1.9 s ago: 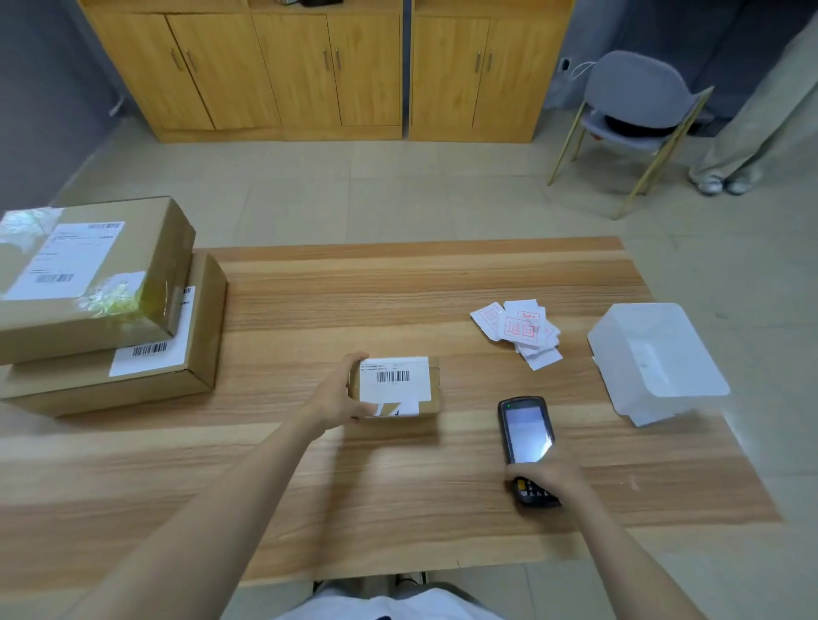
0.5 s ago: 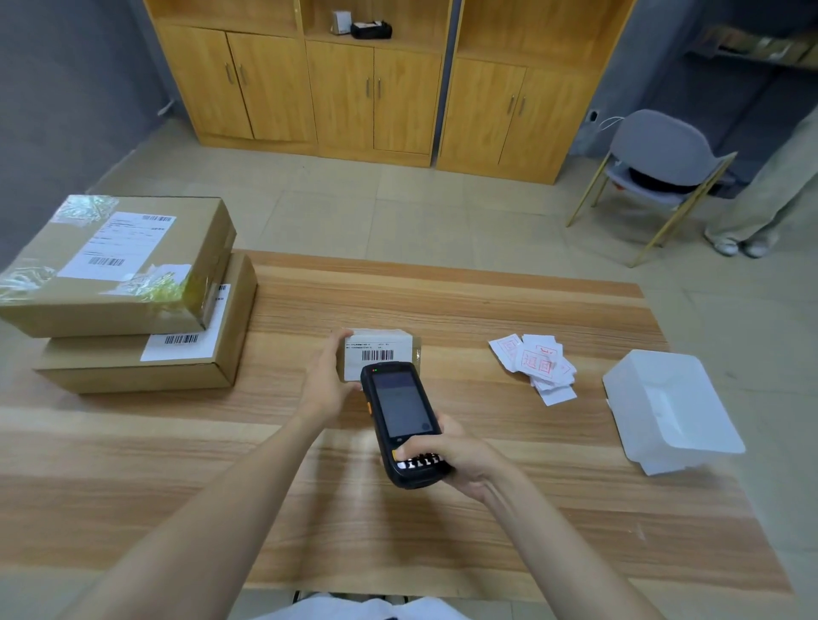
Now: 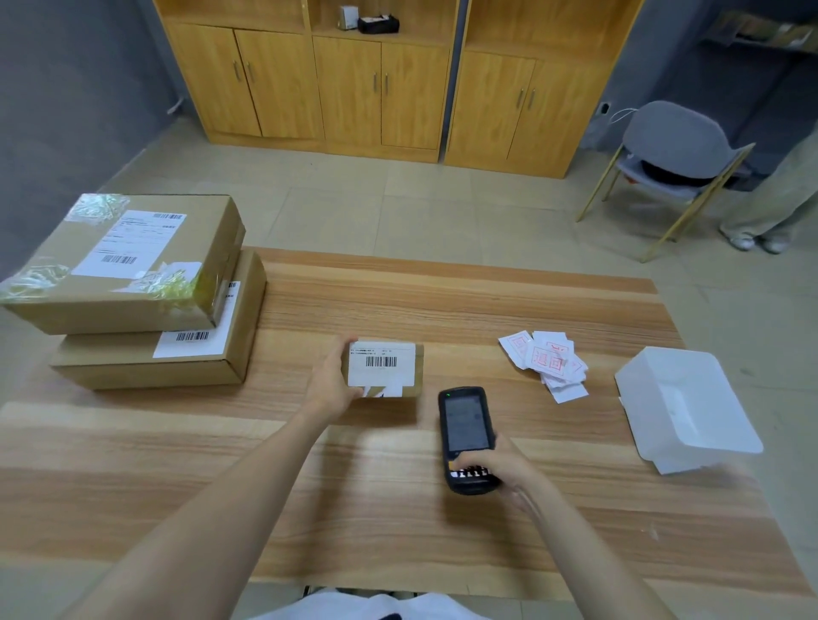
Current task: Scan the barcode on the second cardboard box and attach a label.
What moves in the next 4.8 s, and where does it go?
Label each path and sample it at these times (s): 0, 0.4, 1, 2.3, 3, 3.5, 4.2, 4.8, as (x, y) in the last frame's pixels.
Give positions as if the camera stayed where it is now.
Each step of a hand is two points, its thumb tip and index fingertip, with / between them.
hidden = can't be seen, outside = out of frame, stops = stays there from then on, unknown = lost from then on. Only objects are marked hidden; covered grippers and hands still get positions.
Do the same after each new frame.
small cardboard box: (383, 368) (377, 369) (381, 364) (383, 352) stops
black handheld barcode scanner: (468, 438) (507, 461) (510, 469) stops
white label with red stamp: (550, 359) (550, 359) (550, 359) (546, 354) (513, 337) (507, 346) (463, 337) (438, 320)
left hand: (361, 391)/(355, 338) (357, 395)/(348, 343) (360, 390)/(352, 337) (361, 363)/(345, 315) (399, 314)/(398, 291) (457, 338)/(461, 327) (458, 339)/(465, 329) (416, 319)/(425, 311)
right hand: (449, 473)/(457, 437) (494, 495)/(510, 457) (502, 496)/(528, 469) (559, 358)/(559, 358) (535, 349)/(525, 349) (529, 354)/(523, 355) (467, 346)/(468, 338) (508, 338)/(509, 322)

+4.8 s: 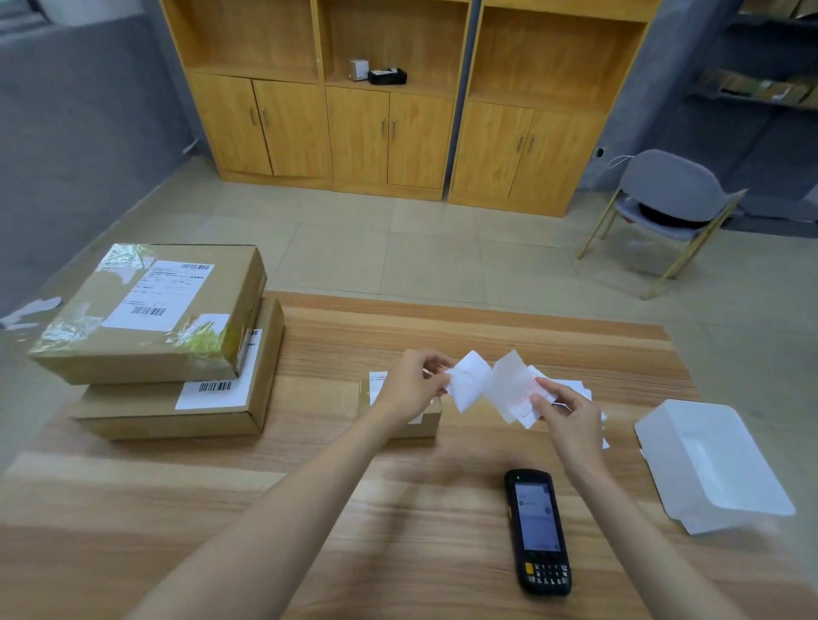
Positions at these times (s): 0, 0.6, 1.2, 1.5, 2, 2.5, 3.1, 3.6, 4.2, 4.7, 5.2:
white label with red stamp: (468, 380) (411, 357) (467, 366) (500, 386) (535, 402) (451, 401) (406, 401) (414, 451) (412, 403) stops
white label backing paper: (514, 384) (574, 396) (688, 407) (752, 472) hidden hidden hidden hidden hidden hidden hidden
left hand: (444, 376)/(452, 368) (396, 363)/(403, 354) (449, 367)/(456, 359) (481, 385)/(490, 376) (512, 398)/(517, 389) (432, 379)/(442, 376) (386, 418)/(388, 390) (391, 465)/(397, 439) (396, 421)/(396, 394) (397, 425)/(395, 402) (392, 425)/(395, 403)
right hand: (534, 394)/(534, 378) (593, 404)/(589, 406) (700, 411)/(700, 410) (755, 479)/(750, 473) (694, 455)/(710, 448) (452, 402)/(457, 396) (430, 420)/(441, 416) (434, 464)/(424, 437) (435, 413)/(425, 394) (434, 414)/(430, 396) (436, 416)/(431, 398)

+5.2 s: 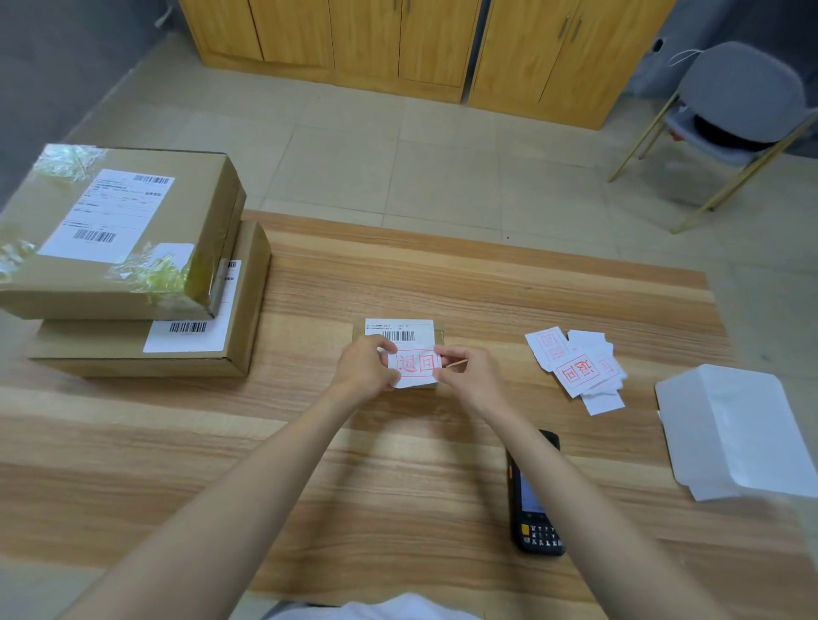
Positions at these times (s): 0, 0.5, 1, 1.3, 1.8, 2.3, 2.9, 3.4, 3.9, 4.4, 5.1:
small cardboard box: (399, 348) (399, 348) (399, 348) (399, 342) (391, 343) (345, 364) (107, 473) outside outside outside outside
white label with red stamp: (415, 366) (416, 366) (415, 358) (411, 351) (409, 353) (358, 390) (77, 534) outside outside outside outside
left hand: (389, 380)/(393, 355) (399, 374)/(394, 345) (390, 363)/(400, 343) (381, 360)/(386, 338) (388, 363)/(345, 327) (333, 383)/(297, 343) (107, 495)/(51, 458) outside outside outside outside
right hand: (439, 372)/(435, 350) (436, 375)/(431, 348) (424, 370)/(420, 340) (456, 361)/(455, 347) (412, 353)/(433, 326) (377, 375)/(387, 337) (166, 458)/(181, 405) outside outside outside outside

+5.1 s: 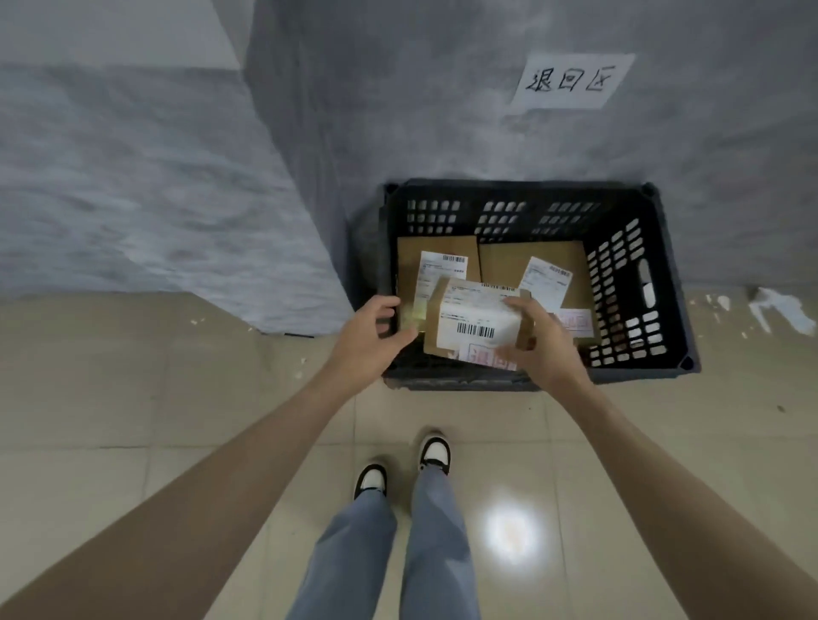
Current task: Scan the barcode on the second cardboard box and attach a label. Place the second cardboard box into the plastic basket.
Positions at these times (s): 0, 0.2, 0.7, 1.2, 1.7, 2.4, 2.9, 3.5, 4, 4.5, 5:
small cardboard box: (477, 325) (455, 321) (443, 343) (452, 332) hidden hidden hidden hidden hidden hidden hidden
white label with red stamp: (489, 357) (469, 343) (456, 354) (456, 344) hidden hidden hidden hidden hidden hidden hidden
left hand: (416, 325)/(401, 296) (423, 307)/(405, 285) (429, 300)/(414, 282) (446, 301)/(435, 277) (606, 383)/(613, 330) unknown
right hand: (500, 355)/(504, 305) (481, 341)/(472, 303) (467, 343)/(454, 331) (484, 318)/(485, 301) (678, 420)/(701, 381) unknown

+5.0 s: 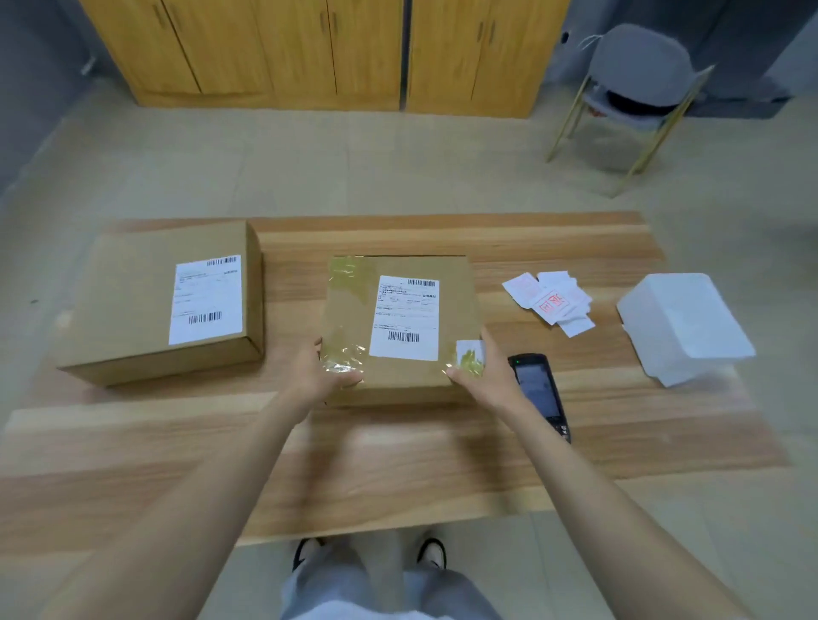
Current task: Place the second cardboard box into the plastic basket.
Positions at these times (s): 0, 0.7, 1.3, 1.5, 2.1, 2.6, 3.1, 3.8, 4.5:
black handheld barcode scanner: (539, 396) (535, 400) (536, 396) (527, 368) (446, 426) (444, 431) (449, 434) (451, 435) (564, 412)
large cardboard box with yellow tape: (401, 326) (408, 333) (406, 336) (407, 342) (422, 348) stops
left hand: (359, 382)/(335, 339) (368, 387)/(342, 328) (366, 393)/(336, 340) (371, 402)/(339, 343) (372, 418)/(348, 353) (372, 408)/(339, 353) (376, 409)/(355, 345) (388, 414)/(348, 346) (387, 407)/(346, 347)
right hand: (444, 368)/(472, 321) (521, 436)/(555, 405) (511, 420)/(520, 405) (507, 387)/(502, 373) (427, 450)/(420, 435) (425, 447)/(427, 439) (429, 451)/(431, 441) (435, 453)/(436, 453) (542, 443)/(545, 422)

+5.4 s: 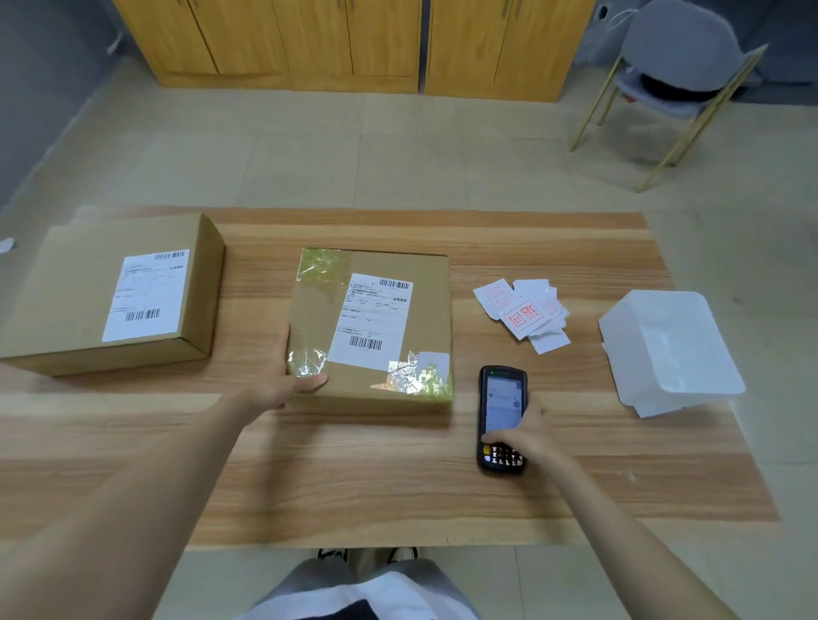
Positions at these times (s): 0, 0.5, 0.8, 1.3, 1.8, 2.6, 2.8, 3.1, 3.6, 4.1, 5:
white label with red stamp: (525, 316) (525, 316) (525, 315) (477, 301) (362, 354) (356, 374) (363, 377) (364, 370) (370, 363) (409, 346) (465, 313)
left hand: (329, 377)/(287, 324) (327, 376)/(283, 323) (326, 377)/(283, 323) (329, 376)/(293, 326) (351, 354)/(344, 320) (346, 374)/(350, 345) (358, 373)/(356, 341) (359, 385)/(366, 376) (352, 399)/(359, 367) (412, 361)/(418, 333) (465, 324)/(473, 298)
right hand: (480, 438)/(516, 401) (491, 348)/(502, 341) (502, 337)/(513, 328) (482, 333)/(477, 310) (359, 386)/(356, 384) (372, 400)/(362, 405) (373, 391)/(363, 398) (365, 376)/(352, 381) (377, 371)/(362, 377) (423, 345)/(405, 345) (472, 311)/(455, 312)

